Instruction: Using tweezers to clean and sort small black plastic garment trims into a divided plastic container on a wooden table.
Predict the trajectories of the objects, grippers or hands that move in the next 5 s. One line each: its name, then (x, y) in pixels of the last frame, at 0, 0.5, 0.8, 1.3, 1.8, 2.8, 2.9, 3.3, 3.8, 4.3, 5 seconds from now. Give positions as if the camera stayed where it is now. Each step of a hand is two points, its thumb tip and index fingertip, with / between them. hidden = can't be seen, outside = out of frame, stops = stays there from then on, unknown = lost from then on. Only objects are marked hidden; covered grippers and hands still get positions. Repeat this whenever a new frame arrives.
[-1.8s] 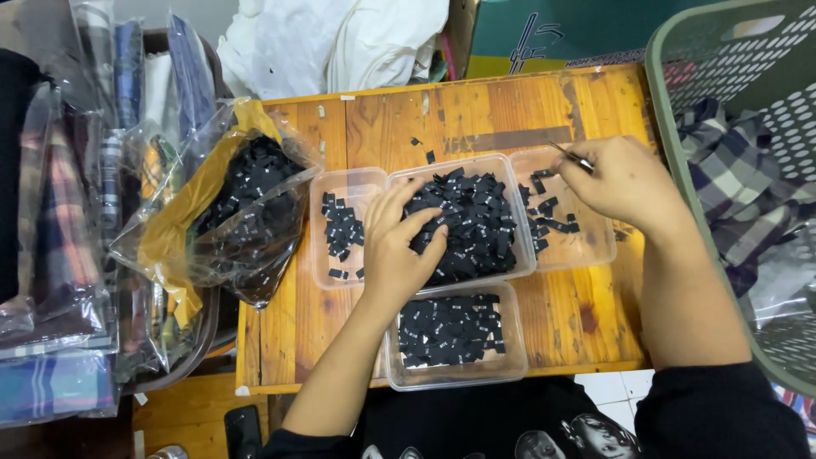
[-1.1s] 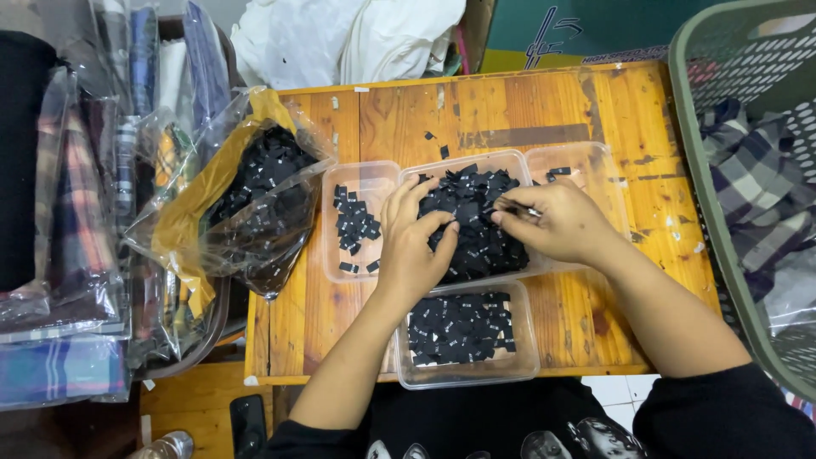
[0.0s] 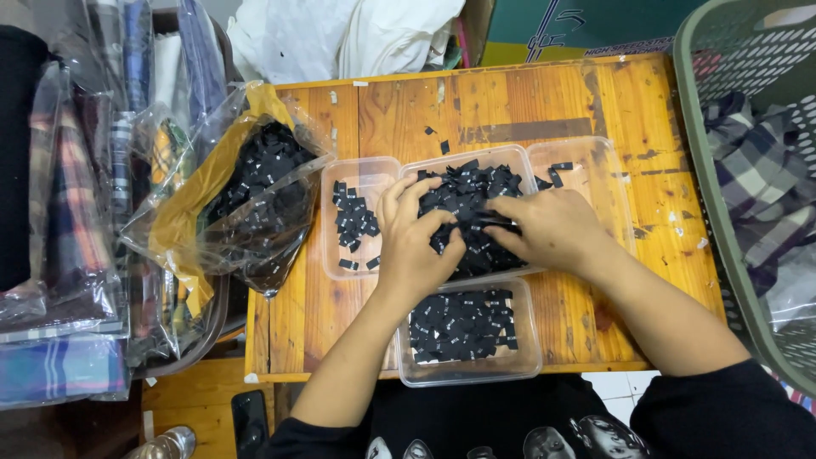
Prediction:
small black metal tweezers (snips): (495, 221) (513, 217) (491, 234) (518, 211) (506, 218) (511, 213) (512, 212) (514, 204) (524, 214) (534, 225) (525, 212)
left hand: (455, 231)/(452, 225) (440, 216)/(443, 196) (448, 232)/(451, 208) (492, 246)/(471, 221) (469, 225)/(464, 224) (467, 219)/(462, 220) (460, 216)/(460, 219) (455, 215)/(459, 220) (464, 229)/(471, 203) (477, 237)/(480, 241) (479, 239)/(479, 228)
right hand: (497, 229)/(498, 215) (496, 221)/(492, 194) (505, 244)/(508, 229) (491, 215)/(504, 230) (489, 222)/(499, 239) (486, 219)/(474, 228) (488, 217)/(476, 226) (484, 220)/(468, 199) (507, 224)/(492, 233) (500, 216)/(495, 202) (485, 222)/(483, 225)

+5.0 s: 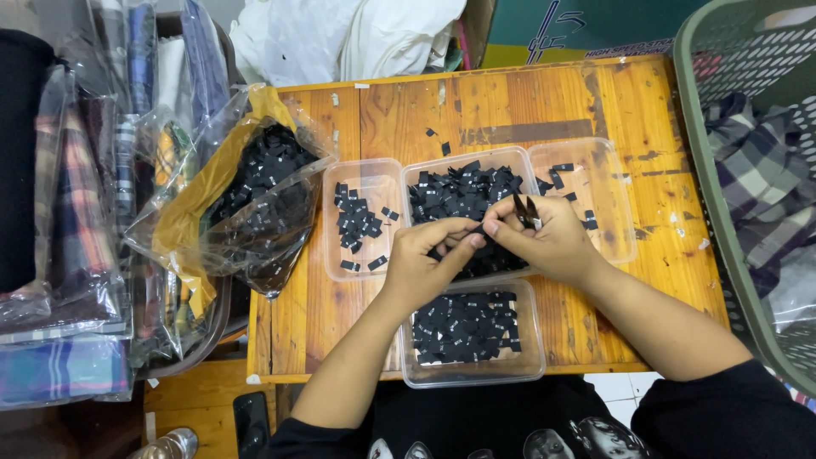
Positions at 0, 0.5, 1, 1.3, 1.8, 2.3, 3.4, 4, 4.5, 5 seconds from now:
small black metal tweezers (snips): (527, 213) (484, 223) (478, 225) (479, 225) (478, 225) (477, 226) (478, 226) (502, 219) (509, 208) (509, 195)
left hand: (480, 240)/(481, 229) (462, 223)/(467, 217) (469, 226)/(471, 224) (470, 227)/(472, 224) (471, 228)/(474, 224) (469, 228)/(472, 225) (471, 230)/(474, 227) (479, 237)/(481, 223) (468, 229)/(464, 228) (465, 224)/(465, 224)
right hand: (487, 224)/(484, 226) (493, 216)/(478, 250) (485, 217)/(484, 255) (485, 216)/(489, 255) (486, 215)/(492, 253) (484, 215)/(494, 252) (485, 214)/(494, 252) (467, 247)/(467, 235) (480, 227)/(479, 222) (492, 213)/(485, 216)

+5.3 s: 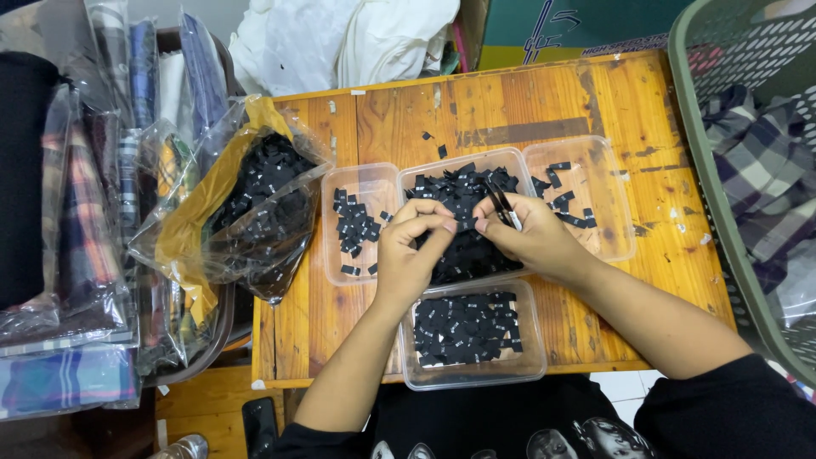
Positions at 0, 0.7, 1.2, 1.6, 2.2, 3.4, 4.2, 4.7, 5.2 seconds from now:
small black metal tweezers (snips): (502, 207) (502, 206) (476, 223) (475, 224) (474, 223) (474, 222) (475, 223) (477, 222) (508, 201)
right hand: (477, 224)/(473, 220) (475, 223)/(473, 223) (484, 212)/(471, 251) (481, 210)/(483, 251) (481, 212)/(484, 250) (481, 213)/(488, 250) (481, 211)/(491, 250) (482, 210)/(489, 249) (472, 221)/(474, 210)

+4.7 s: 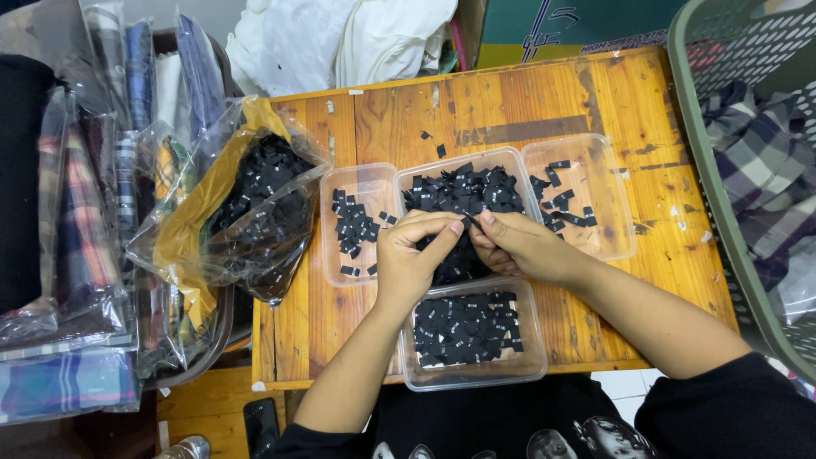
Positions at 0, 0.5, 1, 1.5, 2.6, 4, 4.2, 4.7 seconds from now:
small black metal tweezers (snips): (476, 222) (506, 201) (503, 199) (503, 201) stops
left hand: (459, 226)/(464, 227) (459, 223)/(464, 228) (458, 223)/(463, 228) (460, 223)/(464, 230) (460, 221)/(464, 229) (426, 234)/(424, 213) (423, 226)/(423, 221) (450, 227)/(451, 223)
right hand: (480, 211)/(488, 249) (470, 221)/(472, 211) (480, 210)/(476, 210) (475, 217)/(471, 213) (475, 215)/(471, 213) (477, 218)/(471, 218) (475, 218)/(469, 218) (469, 239)/(462, 203)

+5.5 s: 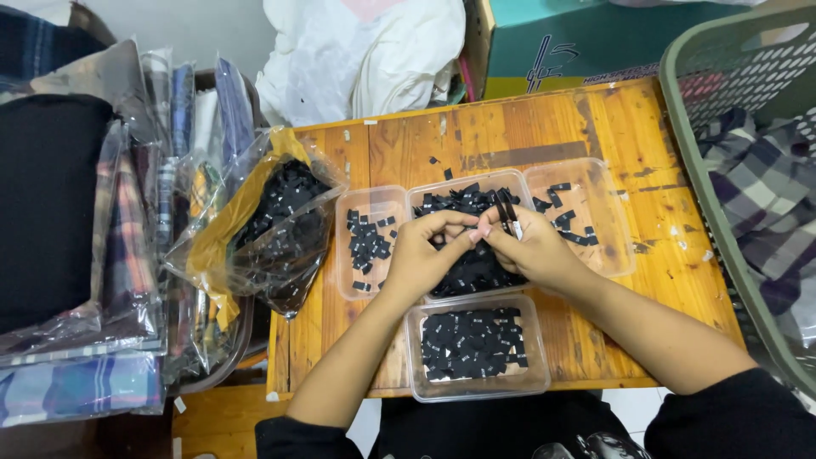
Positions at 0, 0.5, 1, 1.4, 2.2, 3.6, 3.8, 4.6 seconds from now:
small black metal tweezers (snips): (507, 214) (507, 213) (500, 237) (483, 234) stops
small black garment label: (478, 231) (474, 237) (460, 227) (465, 228) stops
left hand: (478, 236)/(481, 222) (473, 240)/(473, 233) (456, 226)/(457, 218) (461, 227)/(462, 219) (467, 227)/(467, 220) stops
right hand: (482, 228)/(478, 227) (481, 225)/(477, 226) (496, 211)/(477, 247) (489, 220)/(485, 257) (485, 222)/(489, 259) stops

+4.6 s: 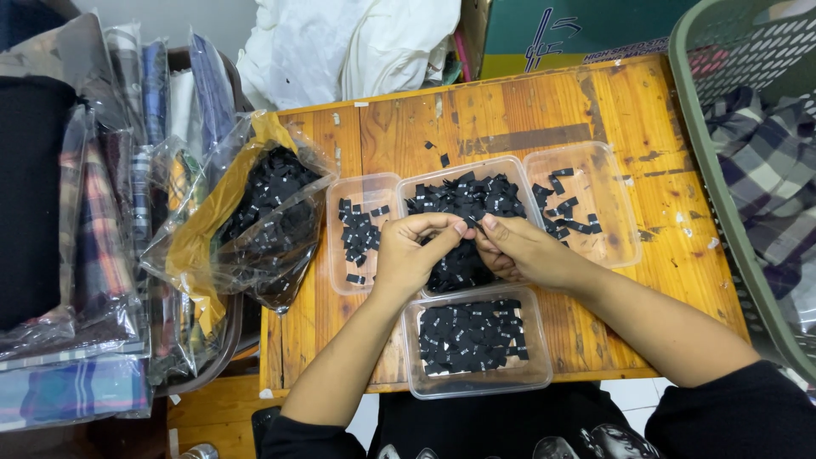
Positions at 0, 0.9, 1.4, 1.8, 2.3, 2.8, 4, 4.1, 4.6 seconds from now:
small black metal tweezers (snips): (478, 224) (478, 226) (478, 225) (478, 226) (478, 226) (478, 226) (506, 200) (507, 208) (510, 200)
right hand: (484, 212)/(494, 253) (485, 212)/(495, 253) (487, 212)/(493, 254) (485, 212)/(493, 255) (485, 212)/(495, 253) (485, 212)/(494, 253) (494, 203)/(484, 226) (478, 222)/(476, 222) (489, 214)/(482, 214)

